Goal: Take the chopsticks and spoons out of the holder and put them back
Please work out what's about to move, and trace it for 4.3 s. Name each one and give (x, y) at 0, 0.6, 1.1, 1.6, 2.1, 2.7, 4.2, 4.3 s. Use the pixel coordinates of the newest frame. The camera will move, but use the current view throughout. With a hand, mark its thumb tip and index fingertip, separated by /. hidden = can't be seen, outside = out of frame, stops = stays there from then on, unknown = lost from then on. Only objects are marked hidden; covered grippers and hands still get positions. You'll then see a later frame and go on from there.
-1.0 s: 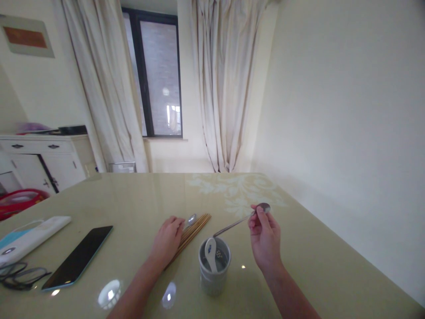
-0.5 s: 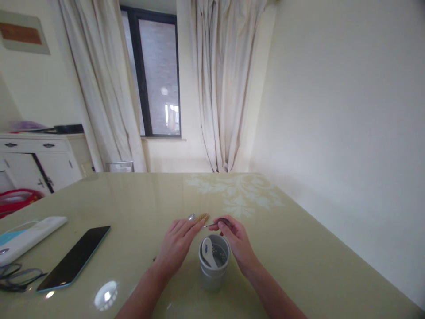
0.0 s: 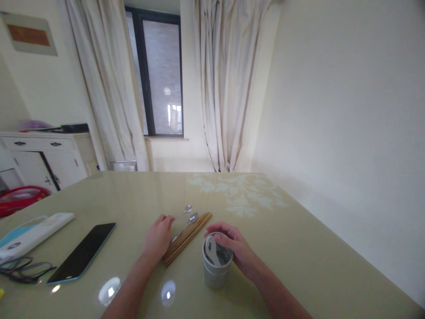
gray cylindrical utensil holder: (217, 261) (217, 261) (217, 261) (217, 261) (217, 261) (217, 261) (209, 235) (208, 234)
white ceramic soup spoon: (212, 251) (217, 248) (221, 240) (219, 217) (188, 216) (192, 223) (191, 217) (191, 217)
left hand: (169, 220)/(174, 221) (181, 224)/(182, 222) (194, 236)/(196, 227) (195, 229)/(198, 216) (182, 220)/(188, 219) (180, 226)/(192, 224) (192, 226)/(195, 217) (189, 222)/(193, 214)
right hand: (213, 236)/(209, 231) (216, 235)/(219, 235) (229, 221)/(229, 222) (229, 215)/(232, 219) (223, 219)/(222, 223) (222, 219)/(221, 228) (209, 245)/(212, 223) (209, 242)/(212, 222)

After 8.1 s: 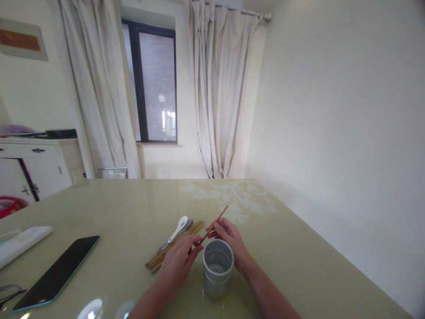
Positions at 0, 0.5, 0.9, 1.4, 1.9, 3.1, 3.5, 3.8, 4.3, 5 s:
reddish-brown wooden chopstick: (208, 232) (236, 222) (222, 233) (217, 236) stops
wooden chopstick: hidden hidden hidden hidden (192, 237) (231, 227) (221, 233) (216, 236) stops
wooden chopstick: hidden hidden hidden hidden hidden hidden (190, 242) (192, 237) (237, 213) (225, 230)
left hand: (199, 244)/(201, 242) (179, 244)/(182, 246) (181, 245)/(183, 247) (183, 245)/(184, 248) (187, 239)/(190, 243) (178, 242)/(180, 244) (184, 243)/(184, 248) (189, 239)/(193, 240) (187, 239)/(192, 237) (177, 244)/(177, 245)
right hand: (216, 221)/(214, 225) (248, 209)/(244, 210) (224, 220)/(222, 224) (217, 224)/(217, 232) (220, 220)/(217, 232) (237, 212)/(230, 206) (222, 220)/(219, 226) (219, 220)/(215, 230) (241, 209)/(239, 212) (226, 219)/(225, 224)

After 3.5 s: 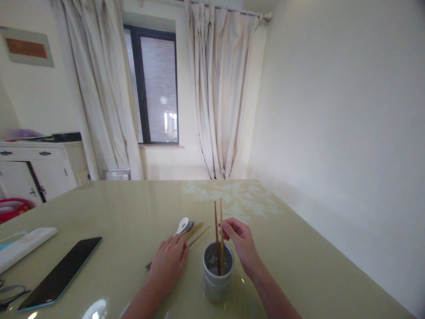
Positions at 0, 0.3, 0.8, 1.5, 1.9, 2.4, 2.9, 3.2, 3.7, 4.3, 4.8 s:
wooden chopstick: (191, 245) (193, 239) (238, 215) (225, 232) (221, 234) (218, 237) (218, 236) (218, 236) (218, 236) (218, 236) hidden
wooden chopstick: hidden hidden hidden hidden hidden (187, 243) (204, 243) (262, 214) (235, 232) (225, 235) (220, 236)
wooden chopstick: hidden hidden hidden hidden hidden hidden hidden hidden hidden (185, 243) (185, 234)
left hand: (185, 246)/(185, 250) (190, 242)/(194, 242) (188, 241)/(193, 239) (178, 246)/(179, 247) (179, 247)/(180, 250) (181, 246)/(182, 250) (201, 248)/(202, 250) (177, 240)/(179, 242) (176, 244)/(177, 245) (180, 247)/(182, 250) (187, 232)/(186, 230)
right hand: (222, 222)/(219, 229) (220, 222)/(215, 232) (242, 211)/(240, 214) (226, 221)/(226, 226) (221, 225)/(218, 232) (218, 227)/(218, 239) (211, 230)/(210, 238) (272, 205)/(264, 204) (242, 215)/(233, 210) (224, 223)/(220, 219) (219, 225)/(217, 228)

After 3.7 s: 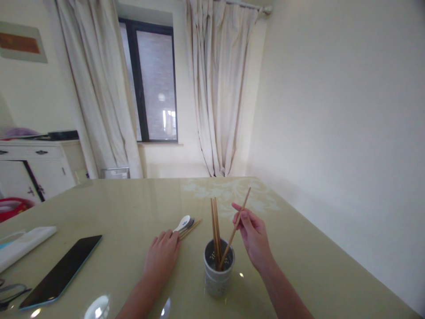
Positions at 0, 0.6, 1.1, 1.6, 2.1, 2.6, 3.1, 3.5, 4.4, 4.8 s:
wooden chopstick: (235, 228) (225, 231) (220, 232) (220, 232) (219, 231) (221, 232) (220, 232) (220, 232) hidden hidden
wooden chopstick: hidden (185, 239) (185, 231) (182, 223) (213, 234) (214, 234) (213, 235) (213, 234) hidden hidden
wooden chopstick: hidden hidden hidden hidden (172, 243) (172, 243) (172, 243) (172, 243) (194, 244) (245, 210)
left hand: (176, 241)/(178, 242) (181, 244)/(182, 246) (187, 228)/(187, 227) (182, 223)/(182, 222) (214, 237)/(210, 242) (215, 235)/(213, 239) (214, 235)/(212, 243) (191, 226)/(192, 233) (197, 240)/(199, 242) (183, 230)/(186, 232)
right hand: (242, 211)/(233, 206) (224, 219)/(220, 216) (219, 221)/(217, 224) (221, 219)/(217, 227) (220, 219)/(218, 230) (219, 220)/(219, 233) (219, 221)/(220, 234) (225, 216)/(219, 228) (212, 227)/(215, 240) (252, 205)/(248, 206)

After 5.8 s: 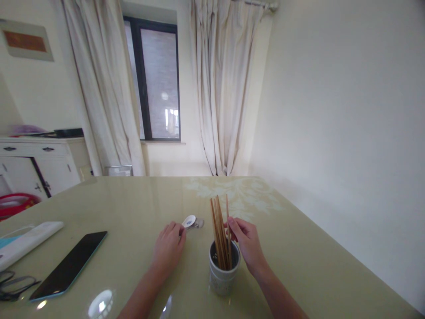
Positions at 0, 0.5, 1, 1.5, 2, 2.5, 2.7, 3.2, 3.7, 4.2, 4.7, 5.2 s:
white ceramic soup spoon: (187, 222) (187, 222) (187, 222) (187, 222) (187, 222) (187, 222) (187, 222) (187, 223) (187, 223) (237, 213) (241, 234) (222, 260)
long round-bowled metal spoon: (180, 235) (180, 235) (180, 235) (180, 235) (180, 235) (180, 235) (180, 235) (180, 235) (180, 235) (180, 235) (183, 228) (189, 223)
oval-bowled metal spoon: (189, 228) (192, 215) (187, 215) (206, 233) (212, 240) (213, 243) stops
left hand: (183, 229)/(184, 235) (188, 222)/(192, 222) (186, 225)/(193, 229) (213, 239)/(210, 243) (215, 242)/(210, 248) (212, 237)/(209, 228) (213, 238)/(214, 234) (181, 226)/(182, 222) (176, 224)/(179, 226) (194, 231)/(195, 227) (177, 231)/(180, 234) (186, 230)/(188, 225)
right hand: (229, 216)/(223, 228) (223, 221)/(226, 230) (222, 221)/(222, 230) (228, 216)/(228, 223) (227, 217)/(226, 224) (225, 222)/(220, 217) (221, 225)/(219, 230) (226, 219)/(222, 233) (229, 214)/(220, 229) (240, 209)/(238, 213) (244, 216)/(244, 215) (227, 237)/(222, 234)

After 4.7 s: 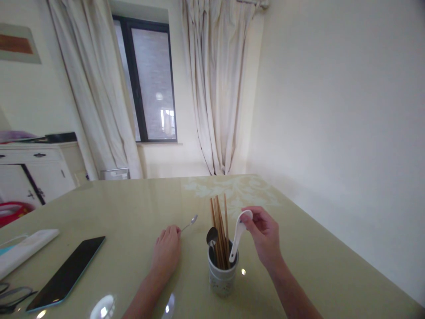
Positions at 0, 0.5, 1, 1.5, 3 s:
white ceramic soup spoon: (239, 232) (222, 260) (222, 260) (222, 260) (222, 254)
long round-bowled metal spoon: (182, 229) (186, 225) (245, 227) (232, 231) (249, 259)
wooden chopstick: (226, 229) (226, 229) (226, 229) (226, 229) (228, 214)
left hand: (176, 233)/(179, 236) (185, 231)/(187, 227) (209, 259)/(221, 244) (211, 261)/(223, 248) (217, 271)/(220, 246)
right hand: (242, 214)/(242, 213) (226, 236)/(221, 233) (260, 214)/(250, 222) (232, 219)/(231, 222) (239, 242)/(219, 225)

